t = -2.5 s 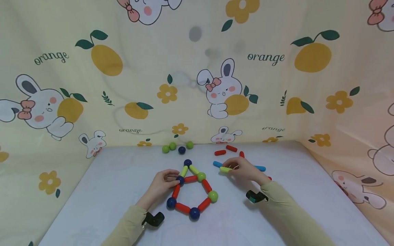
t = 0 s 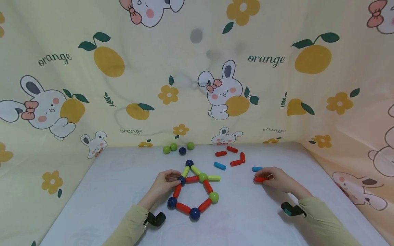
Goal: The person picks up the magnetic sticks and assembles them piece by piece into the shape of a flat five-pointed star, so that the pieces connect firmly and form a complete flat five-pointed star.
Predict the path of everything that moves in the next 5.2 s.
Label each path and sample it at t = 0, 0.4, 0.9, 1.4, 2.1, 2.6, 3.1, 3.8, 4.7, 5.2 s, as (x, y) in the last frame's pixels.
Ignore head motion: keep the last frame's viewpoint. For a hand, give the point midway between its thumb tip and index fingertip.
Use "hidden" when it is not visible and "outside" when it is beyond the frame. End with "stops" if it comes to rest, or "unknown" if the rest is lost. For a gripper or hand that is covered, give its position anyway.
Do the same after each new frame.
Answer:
magnetic stick-and-ball star frame: (193, 193) (193, 193) (193, 193) (193, 193) (192, 193) (197, 195) (208, 196) (214, 195) (218, 195) (218, 195)
lime green magnetic stick: (214, 178) (214, 178) (214, 178) (214, 178) (214, 179) (212, 176) (207, 173) (192, 180) (194, 187) (193, 187)
red magnetic stick: (260, 180) (236, 180) (222, 189) (222, 189) (222, 189) (224, 183) (220, 173) (202, 170) (199, 175) (199, 174)
left hand: (185, 177) (184, 177) (184, 177) (185, 173) (190, 158) (188, 161) (180, 173) (191, 197) (195, 194) (172, 150)
right hand: (261, 179) (238, 181) (223, 190) (225, 188) (215, 204) (224, 194) (231, 180) (222, 171) (234, 176) (233, 176)

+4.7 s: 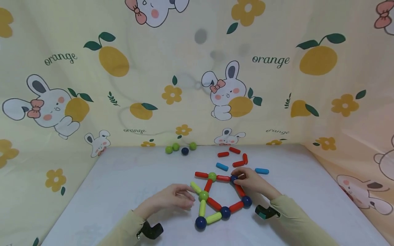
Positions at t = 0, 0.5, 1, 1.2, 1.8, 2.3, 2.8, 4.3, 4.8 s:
green magnetic ball: (169, 150) (169, 150) (169, 149) (169, 149) (169, 155) (186, 170) (191, 176) (191, 179) (191, 179)
left hand: (197, 195) (175, 150) (173, 147) (174, 148) (174, 153) (190, 167) (196, 174) (196, 179) (194, 176)
right hand: (236, 177) (236, 177) (236, 177) (236, 178) (236, 177) (236, 178) (236, 178) (236, 176) (210, 166)

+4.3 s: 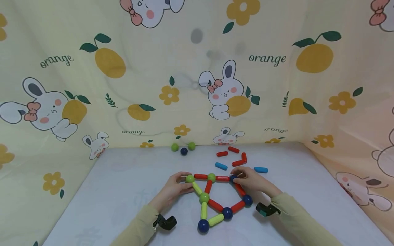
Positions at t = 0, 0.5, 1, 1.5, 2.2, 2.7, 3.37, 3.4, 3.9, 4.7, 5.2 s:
magnetic stick-and-ball star frame: (220, 197) (219, 198) (219, 198) (219, 198) (219, 197) (220, 198) (217, 197) (217, 196) (208, 193) (200, 190) (198, 190)
lime green magnetic stick: (197, 188) (197, 189) (197, 190) (197, 190) (198, 189) (198, 189) (199, 182) (200, 181) (202, 172) (200, 171) (198, 170)
red magnetic stick: (201, 176) (200, 177) (200, 177) (200, 178) (202, 179) (202, 179) (207, 175) (207, 175) (213, 171) (210, 171) (208, 170)
green magnetic ball: (190, 179) (190, 180) (190, 180) (190, 180) (191, 180) (191, 180) (196, 173) (197, 172) (206, 164) stops
light blue magnetic stick: (261, 169) (261, 169) (261, 169) (261, 169) (261, 169) (261, 169) (261, 169) (261, 169) (261, 169) (260, 170) (246, 171)
left hand: (195, 179) (193, 176) (192, 177) (192, 177) (192, 178) (204, 201) (198, 203) (197, 202) (182, 183) (175, 175) (173, 174)
right hand: (235, 175) (209, 166) (202, 171) (204, 175) (208, 173) (212, 174) (217, 173) (218, 173) (222, 174) (261, 170) (247, 172)

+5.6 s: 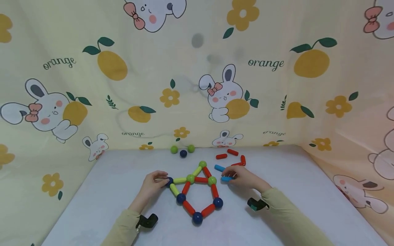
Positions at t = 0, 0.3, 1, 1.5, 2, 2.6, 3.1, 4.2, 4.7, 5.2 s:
magnetic stick-and-ball star frame: (197, 191) (197, 191) (197, 191) (197, 191) (197, 191) (197, 191) (197, 191) (198, 191) (205, 192) (209, 193)
lime green magnetic stick: (197, 172) (197, 172) (197, 172) (197, 172) (197, 172) (197, 172) (197, 172) (195, 171) (187, 180) (186, 192)
red magnetic stick: (207, 172) (207, 172) (207, 172) (207, 172) (207, 172) (207, 172) (207, 172) (206, 171) (194, 173) (187, 182)
green magnetic ball: (203, 165) (203, 165) (203, 165) (203, 165) (203, 165) (203, 165) (203, 165) (200, 164) (184, 172) (177, 186)
light blue magnetic stick: (227, 178) (222, 181) (223, 182) (223, 182) (223, 182) (223, 182) (223, 182) (223, 178) (209, 167) (198, 169)
light blue magnetic stick: (220, 168) (220, 168) (220, 168) (219, 170) (222, 169) (230, 191) (226, 197) (229, 191) (223, 172) (212, 167)
left hand: (172, 177) (172, 177) (172, 177) (172, 177) (172, 177) (172, 177) (172, 177) (179, 172) (187, 190) (197, 202)
right hand: (228, 179) (224, 181) (226, 167) (223, 169) (225, 169) (233, 190) (229, 196) (226, 200) (233, 181) (233, 178)

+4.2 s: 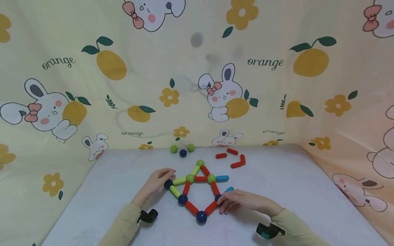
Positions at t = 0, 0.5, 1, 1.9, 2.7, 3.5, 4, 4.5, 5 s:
magnetic stick-and-ball star frame: (198, 191) (205, 191) (209, 192) (211, 193) (220, 197) stops
lime green magnetic stick: (195, 171) (186, 179) (186, 191) (187, 194) (205, 210) stops
red magnetic stick: (206, 171) (194, 172) (187, 182) (188, 183) (198, 199) stops
green magnetic ball: (200, 163) (183, 171) (177, 186) (178, 188) (192, 211) stops
light blue magnetic stick: (222, 178) (209, 166) (198, 168) (198, 169) (197, 180) stops
light blue magnetic stick: (229, 191) (223, 171) (211, 167) (212, 167) (208, 172) stops
navy blue magnetic ball: (183, 153) (183, 153) (183, 153) (183, 153) (183, 153) (183, 152) (186, 156) (188, 166) (190, 172)
left hand: (178, 172) (187, 189) (196, 201) (182, 174) (190, 185) (186, 153) (191, 156) (192, 165) (195, 170)
right hand: (225, 199) (232, 181) (232, 177) (236, 183) (241, 176) stops

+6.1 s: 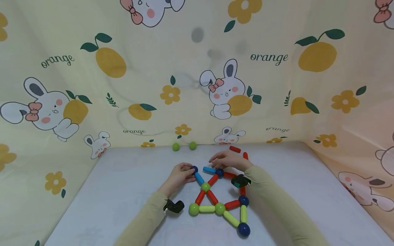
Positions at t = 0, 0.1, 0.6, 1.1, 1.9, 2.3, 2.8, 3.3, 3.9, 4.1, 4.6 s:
magnetic stick-and-ball star frame: (222, 195) (222, 195) (222, 195) (222, 195) (222, 195) (222, 195) (218, 194) (207, 192) (201, 191) stops
lime green magnetic stick: (207, 209) (207, 209) (207, 209) (207, 209) (207, 209) (207, 209) (201, 206) (184, 191) (179, 186) stops
red magnetic stick: (200, 197) (200, 197) (200, 197) (200, 197) (200, 197) (200, 198) (197, 194) (187, 180) (182, 176) stops
green magnetic ball: (194, 210) (194, 210) (194, 210) (194, 210) (194, 210) (194, 211) (189, 203) (176, 183) (172, 178) stops
light blue magnetic stick: (199, 178) (199, 178) (199, 178) (199, 178) (199, 178) (202, 178) (202, 175) (201, 169) (198, 167) stops
navy blue magnetic ball: (194, 169) (194, 169) (195, 170) (195, 170) (198, 169) (198, 169) (200, 166) (205, 161) stops
left hand: (197, 167) (197, 167) (197, 168) (198, 168) (198, 172) (202, 199) (196, 196) (181, 180) (176, 175) stops
right hand: (215, 162) (213, 164) (213, 167) (213, 167) (215, 166) (222, 167) (222, 167) (227, 166) (248, 155) (246, 159) (244, 162)

